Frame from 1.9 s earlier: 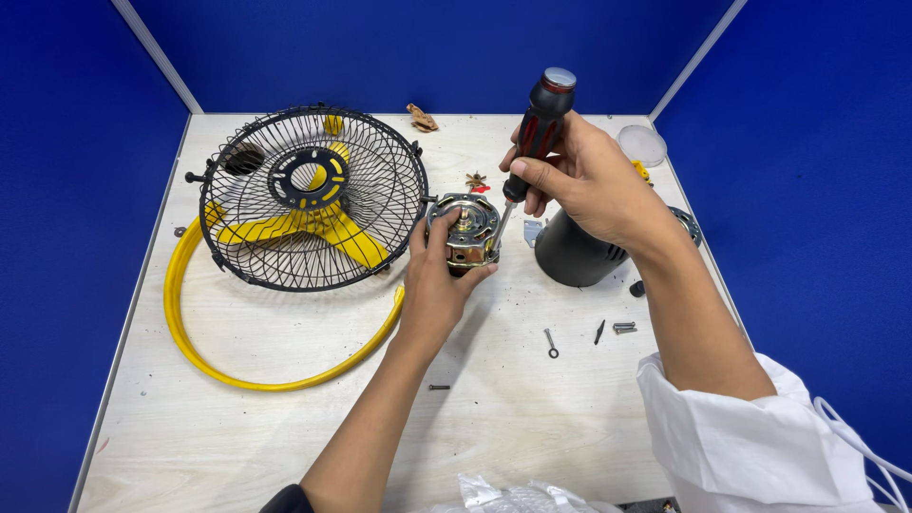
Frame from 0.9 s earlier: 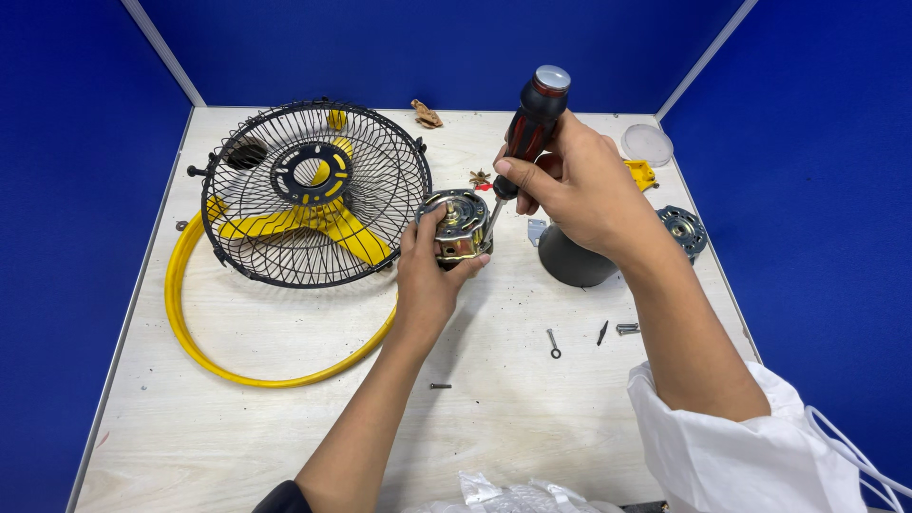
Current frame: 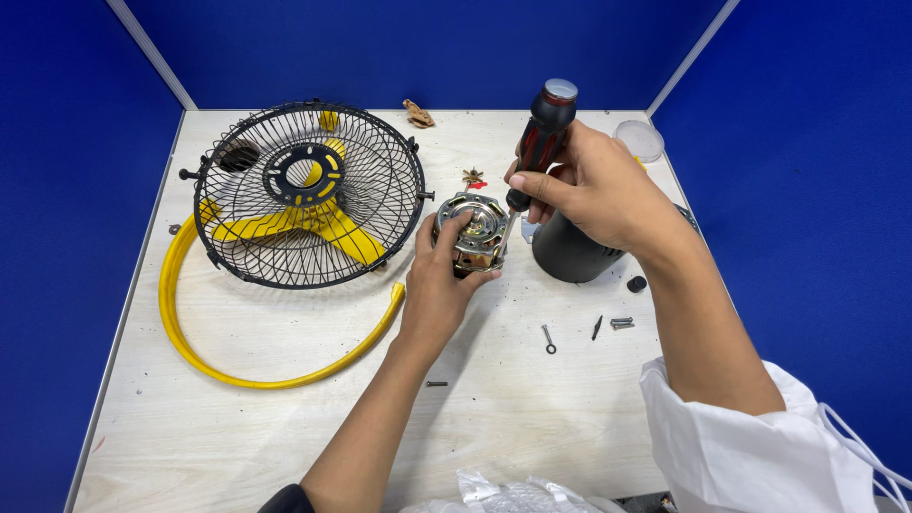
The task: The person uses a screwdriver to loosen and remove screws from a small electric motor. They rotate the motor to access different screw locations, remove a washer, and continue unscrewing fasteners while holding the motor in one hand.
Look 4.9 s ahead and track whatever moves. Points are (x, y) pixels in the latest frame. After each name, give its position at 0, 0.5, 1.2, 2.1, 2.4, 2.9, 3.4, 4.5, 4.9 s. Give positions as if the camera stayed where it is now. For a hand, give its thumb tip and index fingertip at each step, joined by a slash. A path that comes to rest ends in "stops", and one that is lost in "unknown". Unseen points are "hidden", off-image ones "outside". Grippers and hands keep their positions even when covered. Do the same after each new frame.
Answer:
red and black screwdriver: (539, 152) (522, 152) (525, 152) (506, 156) (510, 150) (512, 147) (507, 156) (526, 149) (517, 152)
right hand: (513, 181)/(523, 164) (494, 182)/(525, 153) (503, 184)/(519, 165) (485, 189)/(502, 159) (491, 186)/(506, 162) (485, 176)/(511, 141) (487, 186)/(499, 160) (496, 181)/(518, 161) (486, 174)/(516, 162)

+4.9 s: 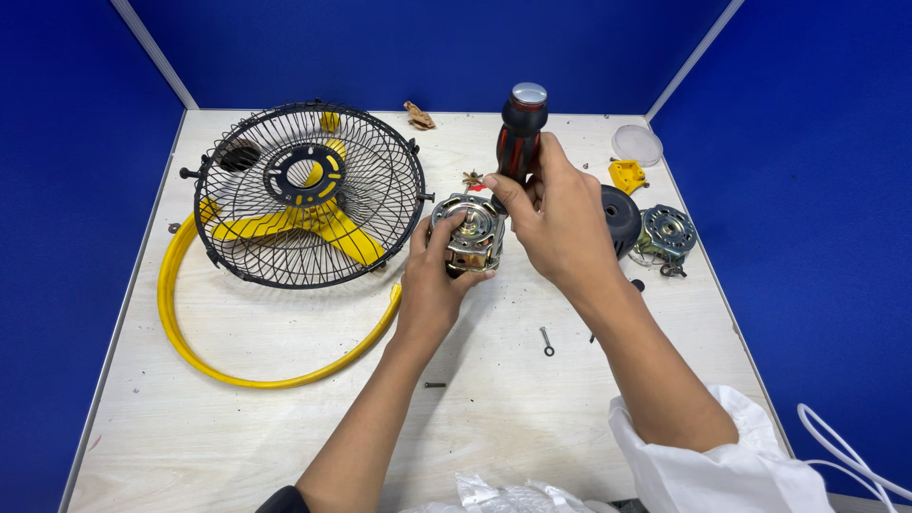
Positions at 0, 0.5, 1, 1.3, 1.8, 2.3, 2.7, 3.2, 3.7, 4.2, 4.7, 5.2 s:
small metal electric motor: (466, 232) (466, 231) (460, 230) (459, 229) (441, 229) (464, 233) (470, 236) (467, 235) (460, 232) (461, 234) (460, 233) (454, 232)
red and black screwdriver: (516, 154) (499, 163) (510, 153) (512, 155) (492, 169) (490, 176) (523, 160) (516, 159) (514, 162) (487, 179) (513, 167) (500, 168)
left hand: (494, 277)/(462, 215) (492, 276)/(462, 213) (489, 270)/(455, 212) (489, 270)/(452, 213) (472, 258)/(426, 213) (492, 277)/(461, 215) (495, 281)/(466, 219) (492, 280)/(464, 218) (487, 275)/(456, 216) (490, 276)/(461, 216) (485, 273)/(454, 216) (487, 271)/(449, 215)
right hand: (484, 176)/(514, 165) (480, 194)/(498, 170) (478, 181)/(508, 154) (478, 175)/(513, 160) (462, 191)/(485, 169) (473, 206)/(492, 180) (499, 188)/(516, 165) (488, 190)/(518, 163) (482, 183)/(518, 172) (465, 201)/(496, 187) (481, 191)/(511, 162) (465, 184)/(507, 178)

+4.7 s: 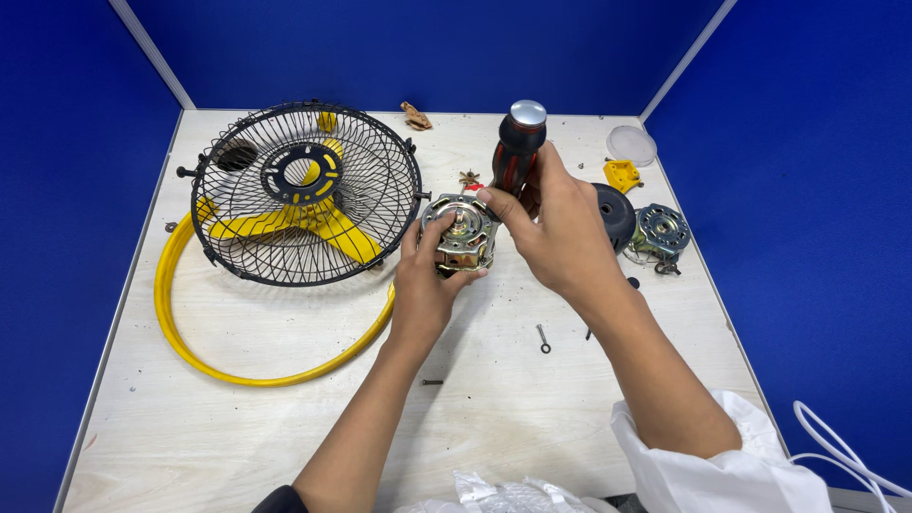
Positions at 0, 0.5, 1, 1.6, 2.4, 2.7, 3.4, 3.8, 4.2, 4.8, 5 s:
red and black screwdriver: (512, 167) (498, 168) (490, 179) (521, 284) (521, 298) (520, 298) hidden hidden hidden (523, 306) (525, 307)
left hand: (483, 272)/(451, 215) (484, 270)/(447, 214) (478, 271)/(438, 216) (472, 270)/(432, 220) (486, 273)/(437, 217) (481, 262)/(438, 217) (495, 287)/(415, 212) (481, 272)/(417, 229) (487, 275)/(418, 229) (474, 267)/(424, 230) (483, 264)/(427, 226)
right hand: (479, 191)/(510, 162) (463, 184)/(505, 177) (464, 197)/(492, 184) (507, 296)/(530, 290) (512, 316)/(535, 304) (507, 308)/(536, 289) (483, 232)/(479, 228) (481, 223)/(474, 226) (471, 226)/(479, 228) (522, 277)/(541, 251) (523, 337)/(542, 309)

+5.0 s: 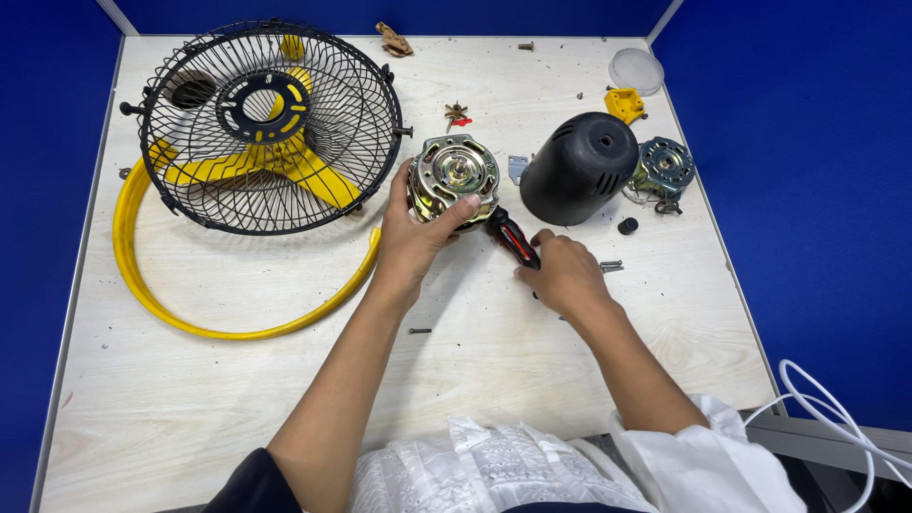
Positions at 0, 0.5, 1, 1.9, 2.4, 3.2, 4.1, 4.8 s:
red and black screwdriver: (522, 248) (596, 104) (660, 21) (609, 48) (593, 55) (592, 38) (610, 38) (611, 56)
left hand: (478, 201)/(415, 161) (481, 204)/(414, 160) (490, 208)/(427, 158) (484, 201)/(417, 161) (487, 202)/(420, 161) (495, 212)/(426, 159) (489, 204)/(423, 158) (490, 204)/(426, 155)
right hand: (520, 278)/(539, 249) (579, 152)/(592, 129) (621, 34)/(647, 10) (567, 66)/(602, 43) (542, 74)/(586, 50) (559, 71)/(610, 7) (578, 87)/(583, 28) (541, 79)/(572, 62)

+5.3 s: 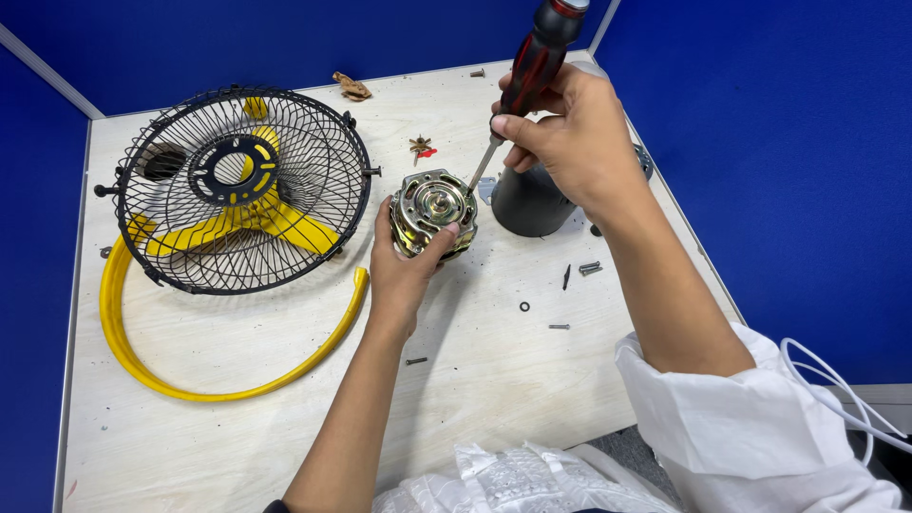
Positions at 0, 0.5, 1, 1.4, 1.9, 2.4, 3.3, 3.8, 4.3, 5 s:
small metal electric motor: (433, 211) (433, 212) (429, 211) (429, 212) (430, 212) (435, 213) (431, 217) (429, 216) (442, 222) (451, 225)
red and black screwdriver: (530, 78) (534, 87) (528, 72) (528, 79) (506, 76) (538, 91) (556, 102) (549, 101) (534, 104) (566, 106)
left hand: (456, 233)/(391, 199) (457, 235)/(392, 199) (452, 230)/(385, 201) (452, 232)/(388, 199) (452, 232)/(386, 202) (457, 234)/(394, 199) (456, 237)/(391, 201) (452, 236)/(389, 203) (468, 245)/(396, 205) (482, 251)/(406, 206)
right hand: (496, 121)/(507, 85) (479, 124)/(497, 87) (507, 108)/(510, 68) (468, 110)/(500, 103) (488, 124)/(498, 57) (477, 111)/(525, 113) (501, 107)/(538, 107) (495, 107)/(532, 105) (466, 106)/(521, 111) (520, 126)/(543, 110)

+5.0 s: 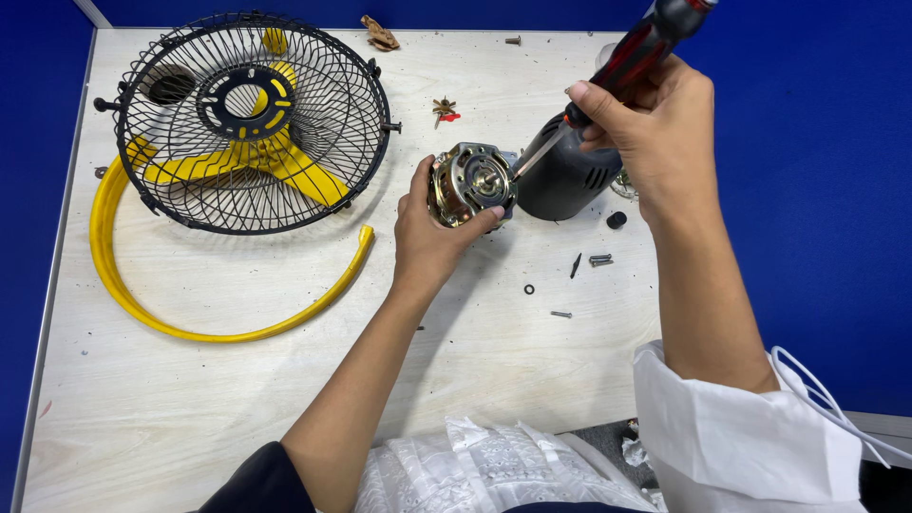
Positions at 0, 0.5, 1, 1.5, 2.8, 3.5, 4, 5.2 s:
small metal electric motor: (472, 187) (498, 209) (495, 215) (481, 208) (481, 206) (480, 210) stops
red and black screwdriver: (626, 70) (646, 127) (703, 195) (606, 215) (586, 274) (590, 275) stops
left hand: (502, 219)/(426, 161) (526, 249)/(467, 174) (515, 255)/(448, 168) (478, 254)/(467, 163) (472, 248)/(480, 159) (470, 251)/(481, 165) (474, 253)/(482, 169) (474, 261)/(477, 171)
right hand: (571, 86)/(598, 71) (590, 122)/(623, 133) (679, 170)/(680, 170) (631, 209)/(610, 192) (586, 289)/(586, 277) (619, 267)/(592, 291) (590, 290)/(600, 262) (587, 296)/(596, 264)

